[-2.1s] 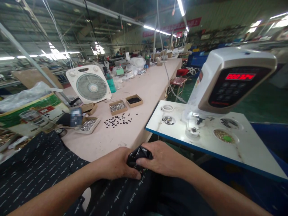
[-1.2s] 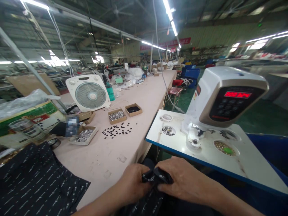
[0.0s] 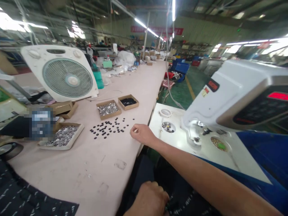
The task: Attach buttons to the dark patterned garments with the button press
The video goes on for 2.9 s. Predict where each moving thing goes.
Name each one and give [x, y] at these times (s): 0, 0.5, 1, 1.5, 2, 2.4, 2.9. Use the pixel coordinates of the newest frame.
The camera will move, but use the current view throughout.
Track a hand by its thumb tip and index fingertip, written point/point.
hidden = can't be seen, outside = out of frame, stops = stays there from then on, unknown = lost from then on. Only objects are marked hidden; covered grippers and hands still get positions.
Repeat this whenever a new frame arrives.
dark patterned garment: [184, 201] outside outside outside outside outside outside
small black button: [146, 159] outside outside outside hidden hidden hidden
left hand: outside/[164, 206] outside outside outside outside outside outside
right hand: [133, 133]/[132, 135] outside outside outside outside outside outside

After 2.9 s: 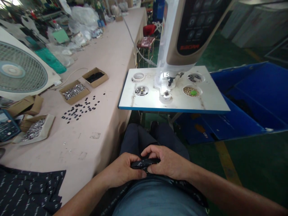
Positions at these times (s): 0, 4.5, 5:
right hand: [150, 171]/[142, 158] [173, 84]/[175, 84] [175, 82]/[174, 84]

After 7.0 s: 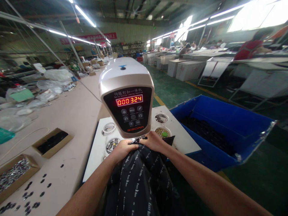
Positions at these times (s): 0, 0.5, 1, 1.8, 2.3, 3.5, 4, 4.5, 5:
left hand: [139, 147]/[139, 147] [140, 146]/[139, 147] [138, 147]/[135, 145] stops
right hand: [140, 141]/[138, 140] [140, 140]/[138, 139] [140, 141]/[139, 141] [140, 140]/[142, 145] [141, 139]/[141, 140] unknown

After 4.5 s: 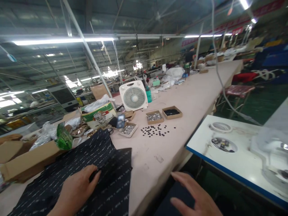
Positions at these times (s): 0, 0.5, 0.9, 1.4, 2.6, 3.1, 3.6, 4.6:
dark patterned garment: [83, 177] [149, 211] [173, 211] [186, 213] [191, 208] [207, 201] [208, 215] outside
small black button: hidden hidden hidden hidden hidden [166, 136] [163, 135] outside
left hand: [97, 172]/[95, 174] [159, 188]/[161, 164] [173, 169]/[166, 168] [176, 170]/[166, 167] [182, 188]/[180, 191] [184, 199]/[183, 197] unknown

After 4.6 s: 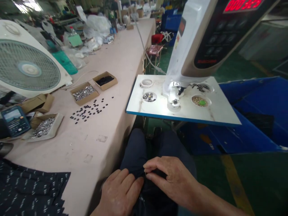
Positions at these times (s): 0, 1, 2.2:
dark patterned garment: [148, 195] [145, 205] [142, 198]
small black button: [145, 172] [143, 180] hidden
left hand: [138, 185]/[142, 180] [136, 191]/[140, 186] [141, 186]/[139, 182]
right hand: [149, 175]/[145, 171] [147, 178]/[139, 173] [147, 179]/[135, 168]

